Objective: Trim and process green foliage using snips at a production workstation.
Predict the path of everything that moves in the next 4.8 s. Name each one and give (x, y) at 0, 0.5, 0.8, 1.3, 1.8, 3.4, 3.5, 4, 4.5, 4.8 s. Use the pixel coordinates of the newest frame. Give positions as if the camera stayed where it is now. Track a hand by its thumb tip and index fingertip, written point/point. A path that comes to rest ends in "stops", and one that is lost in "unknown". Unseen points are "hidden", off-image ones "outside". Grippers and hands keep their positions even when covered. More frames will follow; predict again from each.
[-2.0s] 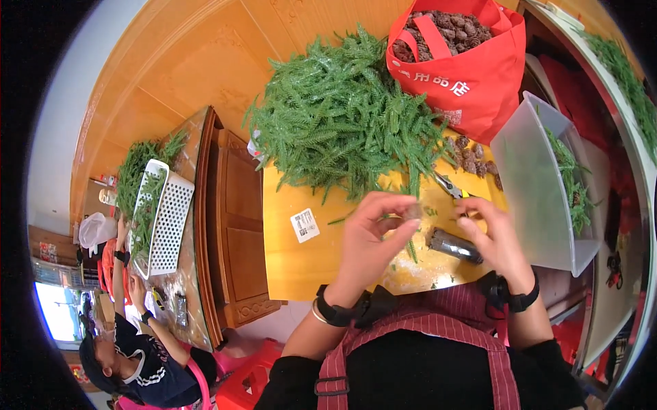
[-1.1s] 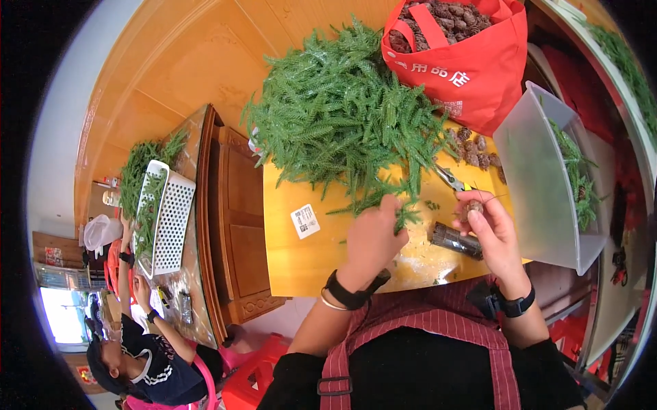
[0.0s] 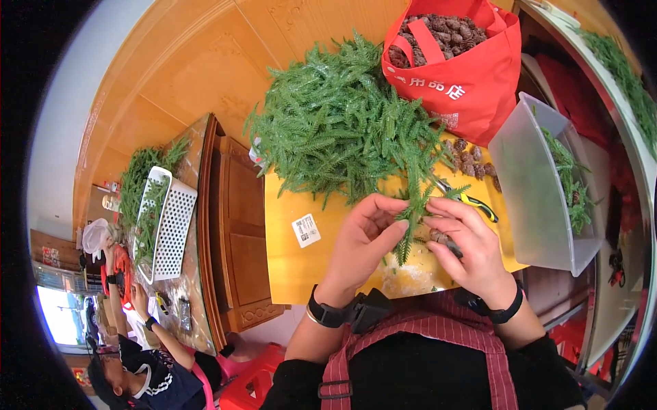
green fir sprig ring: (413, 215) (418, 217) (416, 215) (422, 218) (430, 223) (418, 222) stops
small brown pine cone: (438, 237) (438, 238) (443, 233) (442, 226) (442, 235) (440, 237) (444, 239) (450, 249) (440, 261) (436, 246)
left hand: (405, 227)/(405, 205) (416, 231)/(409, 208) (411, 224)/(406, 206) (414, 227)/(413, 216) (421, 238)/(421, 224) (409, 220)/(402, 212) (402, 214)/(398, 208) (405, 214)/(407, 195) (412, 220)/(409, 205) (411, 217)/(409, 205)
right hand: (434, 245)/(434, 221) (437, 245)/(432, 213) (443, 238)/(440, 202) (437, 238)/(442, 205) (435, 242)/(461, 213) (438, 246)/(454, 216) (444, 248)/(451, 225) (452, 259)/(449, 233) (440, 267)/(446, 244) (434, 256)/(446, 234)

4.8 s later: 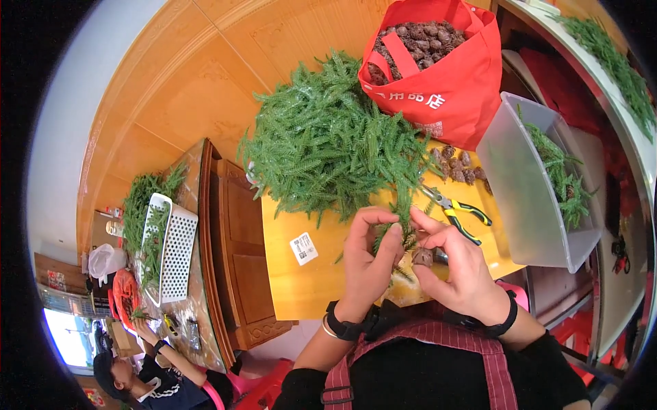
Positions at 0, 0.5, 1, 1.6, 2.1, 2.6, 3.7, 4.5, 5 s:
small brown pine cone: (423, 257) (421, 260) (426, 283) (423, 261) (424, 259) (422, 249) (424, 254) (417, 249) (412, 245)
left hand: (397, 231)/(394, 220) (386, 228)/(386, 224) (390, 231)/(387, 222) (395, 231)/(393, 226) (396, 234)/(393, 228) (402, 239)/(398, 232) (419, 262)/(406, 237) (417, 259)/(404, 243) (405, 257)/(389, 237)
right hand: (423, 267)/(431, 245) (420, 265)/(428, 250) (428, 284)/(428, 269) (425, 264)/(430, 252) (425, 262)/(428, 249) (419, 255)/(427, 236) (416, 273)/(433, 238) (416, 271)/(439, 252) (421, 256)/(423, 226)

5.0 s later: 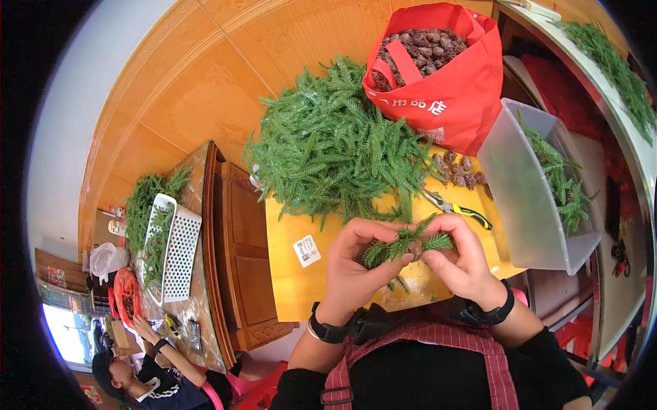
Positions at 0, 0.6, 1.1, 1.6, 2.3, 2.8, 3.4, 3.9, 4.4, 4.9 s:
green fir sprig ring: (402, 246) (414, 243) (423, 248) (426, 253) (413, 258) (421, 271) (428, 271) (428, 265) (433, 261) (426, 250)
left hand: (408, 258)/(392, 239) (409, 253)/(403, 241) (413, 258)/(413, 246) (413, 270)/(417, 258) (419, 270)/(405, 226) (437, 273)/(441, 250) (433, 241)/(438, 230) (439, 243)/(448, 223) (440, 265)/(438, 240) (431, 249)/(425, 239)
right hand: (423, 258)/(425, 228) (422, 258)/(428, 222) (435, 260)/(443, 233) (430, 257)/(426, 238) (431, 244)/(436, 236) (443, 264)/(445, 251) (443, 251)/(447, 239) (450, 257)/(453, 247) (452, 252)/(457, 241) (439, 232)/(446, 224)

